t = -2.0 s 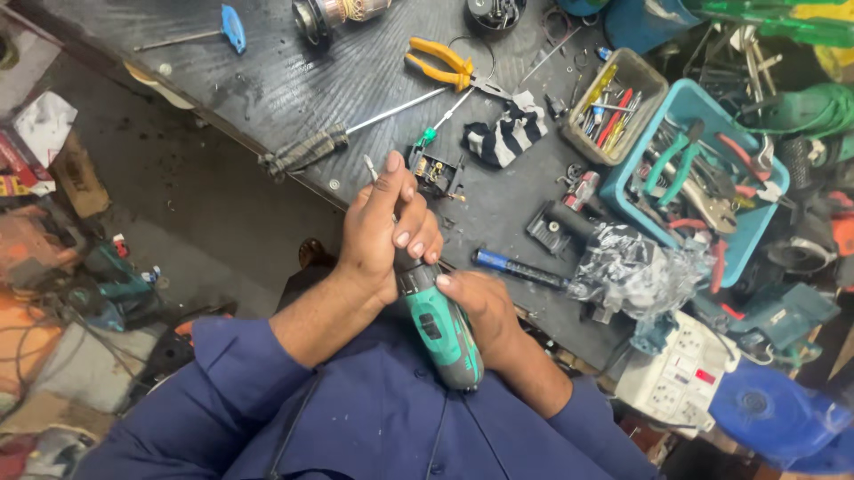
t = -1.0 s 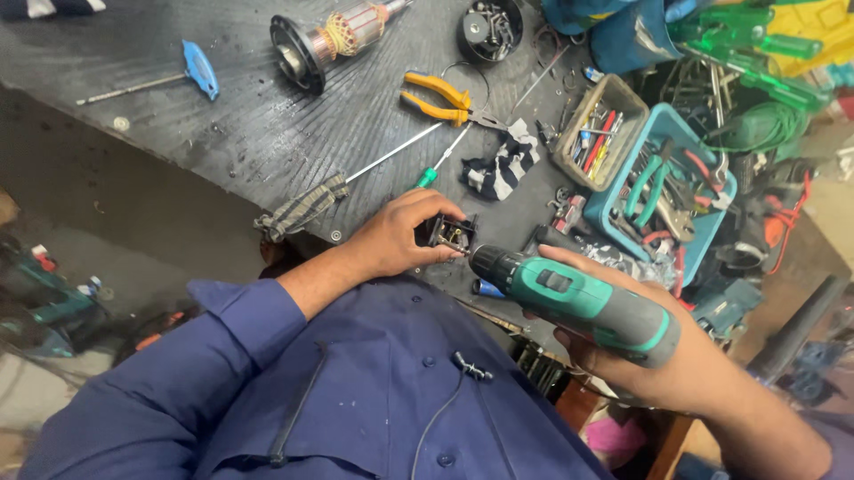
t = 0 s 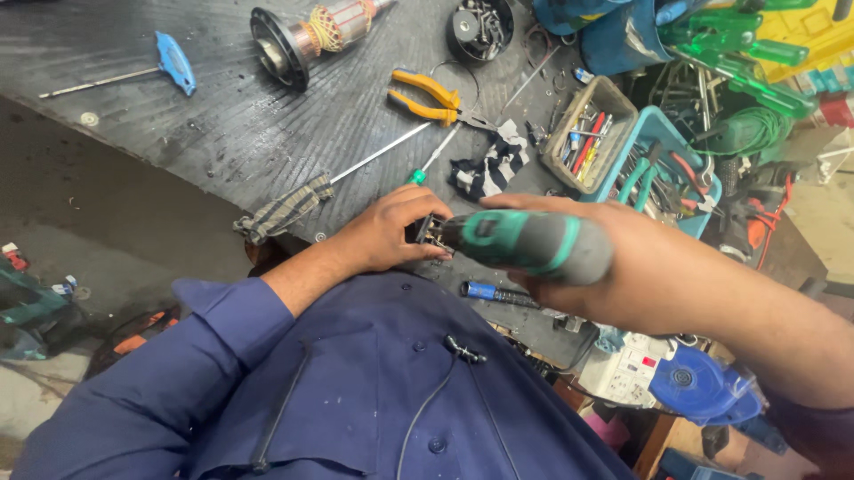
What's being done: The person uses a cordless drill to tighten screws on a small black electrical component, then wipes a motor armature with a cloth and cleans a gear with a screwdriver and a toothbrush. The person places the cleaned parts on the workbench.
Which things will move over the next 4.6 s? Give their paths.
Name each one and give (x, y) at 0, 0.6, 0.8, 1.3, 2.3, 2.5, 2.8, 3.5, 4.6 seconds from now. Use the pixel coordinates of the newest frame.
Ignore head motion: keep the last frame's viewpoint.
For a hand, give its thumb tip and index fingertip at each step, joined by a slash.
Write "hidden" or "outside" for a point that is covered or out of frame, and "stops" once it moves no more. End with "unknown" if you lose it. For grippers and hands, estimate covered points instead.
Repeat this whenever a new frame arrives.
green and grey cordless drill: (527, 243) (516, 231) (518, 237) (541, 248) (605, 280) (580, 261) (518, 230) (529, 237) (529, 237)
black plastic brush holder with brass contacts: (430, 232) (423, 228) (420, 226) (426, 232) (453, 238) (461, 239) (453, 235) (432, 227) (449, 208)
left hand: (444, 259)/(446, 220) (441, 252)/(442, 216) (439, 252)/(440, 211) (432, 263)/(447, 201) (432, 248)/(442, 236) (435, 251)/(451, 227) (426, 248)/(439, 213) (410, 228)/(443, 201) (421, 219)/(433, 187)
right hand: (525, 298)/(478, 206) (517, 286)/(469, 213) (515, 289)/(462, 209) (545, 300)/(498, 217) (579, 300)/(570, 231) (544, 285)/(582, 221) (523, 254)/(517, 210) (438, 241)/(440, 229) (444, 227)/(454, 219)

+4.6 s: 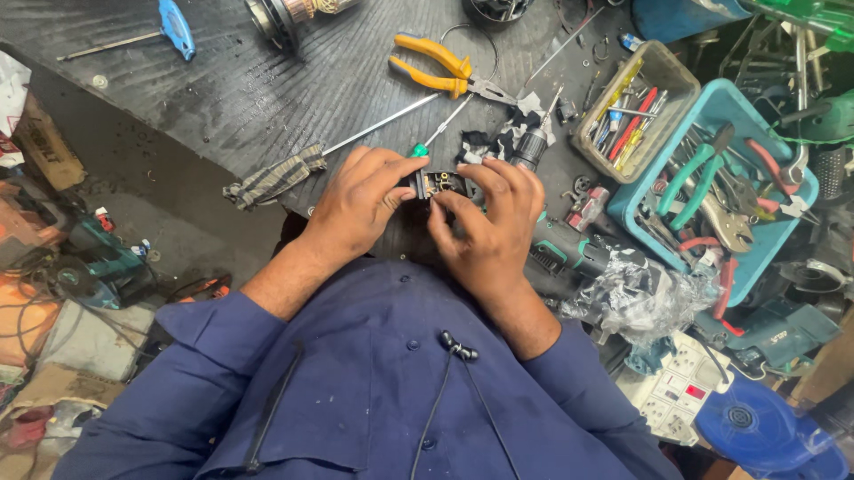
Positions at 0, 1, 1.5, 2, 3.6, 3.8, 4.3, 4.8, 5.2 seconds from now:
black plastic brush holder with brass contacts: (440, 185) (450, 209) (489, 214) (449, 223) (429, 285) (428, 283) (469, 261) (491, 246) (447, 271)
small brass terminal clip: hidden hidden hidden hidden hidden (413, 258) (413, 201) hidden hidden
left hand: (410, 196)/(423, 160) (402, 189)/(399, 162) (408, 199)/(426, 198) (478, 16)/(470, 5) (417, 269)/(412, 259) (416, 263)/(412, 253) (404, 204)/(407, 195) unknown
right hand: (434, 207)/(442, 197) (461, 231)/(476, 197) (491, 229)/(516, 208) (444, 252)/(476, 221) (400, 323)/(438, 266) (399, 316)/(439, 264) (434, 291)/(479, 229) (534, 248)/(490, 199) (492, 236)/(421, 257)

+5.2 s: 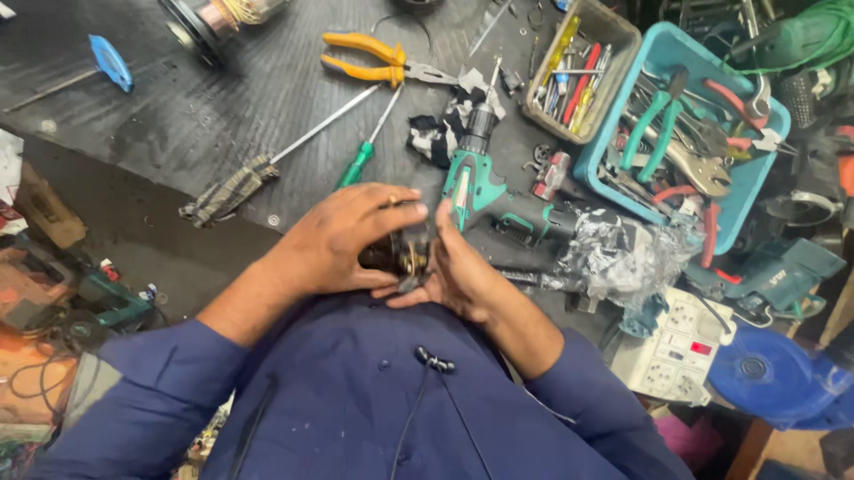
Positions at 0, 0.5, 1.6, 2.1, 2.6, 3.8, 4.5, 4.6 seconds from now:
green and grey cordless drill: (472, 187) (463, 188) (555, 273) (553, 270) (543, 276) (575, 257) (455, 241) (448, 241)
black plastic brush holder with brass contacts: (403, 252) (389, 228) (392, 234) (393, 234) (393, 234) (379, 236) stops
left hand: (396, 275)/(419, 205) (398, 266)/(395, 186) (412, 267)/(407, 196) stops
right hand: (445, 210)/(382, 245) (490, 229)/(484, 140) (539, 312)/(522, 232) (537, 307)/(518, 229) (539, 318)/(511, 233) (561, 311)/(530, 218) (492, 272)/(467, 205) (485, 262)/(446, 205)

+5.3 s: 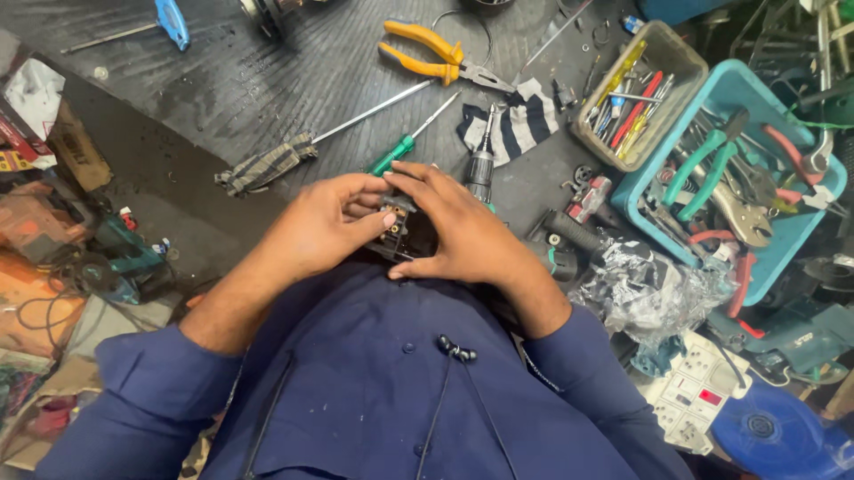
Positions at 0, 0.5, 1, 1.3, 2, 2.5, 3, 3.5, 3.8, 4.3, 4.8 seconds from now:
black plastic brush holder with brass contacts: (404, 229) (386, 238) (340, 223) (312, 199) (383, 221) (350, 242) (351, 233) (370, 235) (382, 238) (410, 240) (410, 236)
left hand: (393, 217)/(391, 188) (381, 224)/(379, 194) (344, 204)/(341, 197) (277, 118)/(277, 118) (446, 53)/(429, 43) (347, 240)/(385, 205) (339, 267)/(368, 182) (345, 274)/(384, 176) (355, 263)/(395, 171) (346, 284)/(405, 198) (332, 265)/(372, 217)
right hand: (395, 277)/(392, 173) (378, 264)/(395, 195) (336, 254)/(350, 185) (311, 233)/(341, 165) (357, 264)/(424, 197) (322, 267)/(349, 202) (321, 290)/(400, 158) (446, 231)/(410, 175) (477, 214)/(412, 170) (483, 217)/(416, 179) (506, 220)/(414, 169)

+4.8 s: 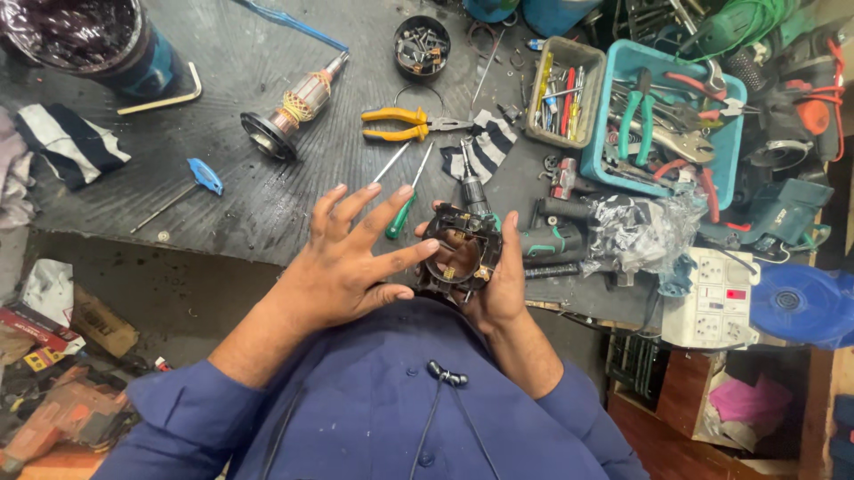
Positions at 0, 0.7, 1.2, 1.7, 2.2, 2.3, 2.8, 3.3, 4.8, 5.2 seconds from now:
black plastic brush holder with brass contacts: (459, 252) (490, 257) (495, 242) (480, 240) (473, 261) (467, 261) (513, 266) (650, 376) outside hidden
left hand: (412, 296)/(430, 248) (467, 311)/(470, 203) (492, 271)/(466, 212) (472, 284)/(454, 211) (442, 272)/(446, 232) (441, 265)/(444, 231) (475, 271)/(493, 264) (615, 381)/(629, 362) (817, 421)/(829, 415) (767, 405)/(780, 397)
right hand: (520, 214)/(437, 206) (544, 214)/(463, 230) (568, 243)/(482, 242) (518, 245)/(482, 236) (486, 273)/(496, 208) (492, 267)/(497, 209) (561, 308)/(528, 221) (669, 424)/(638, 326) outside outside

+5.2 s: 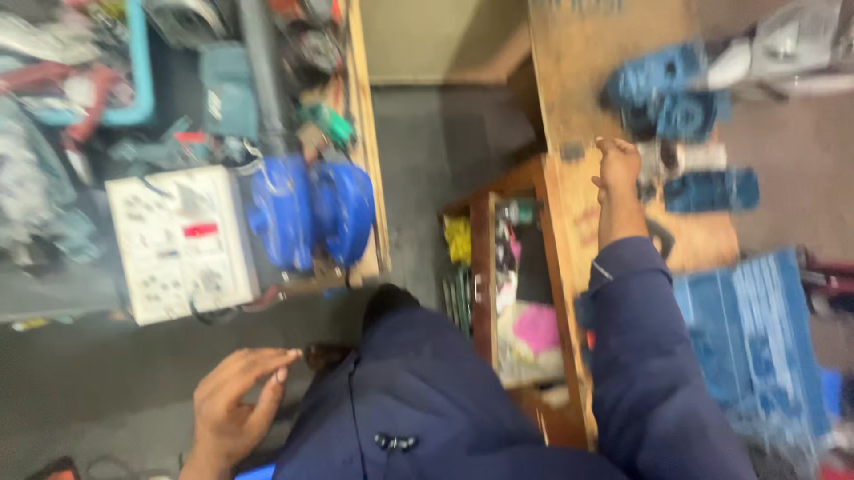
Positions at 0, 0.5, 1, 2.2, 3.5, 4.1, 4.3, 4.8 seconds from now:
left hand: (281, 368)/(289, 354) (307, 232)/(312, 211) (282, 260)/(278, 237) outside outside outside outside outside
right hand: (596, 127)/(612, 125) outside unknown

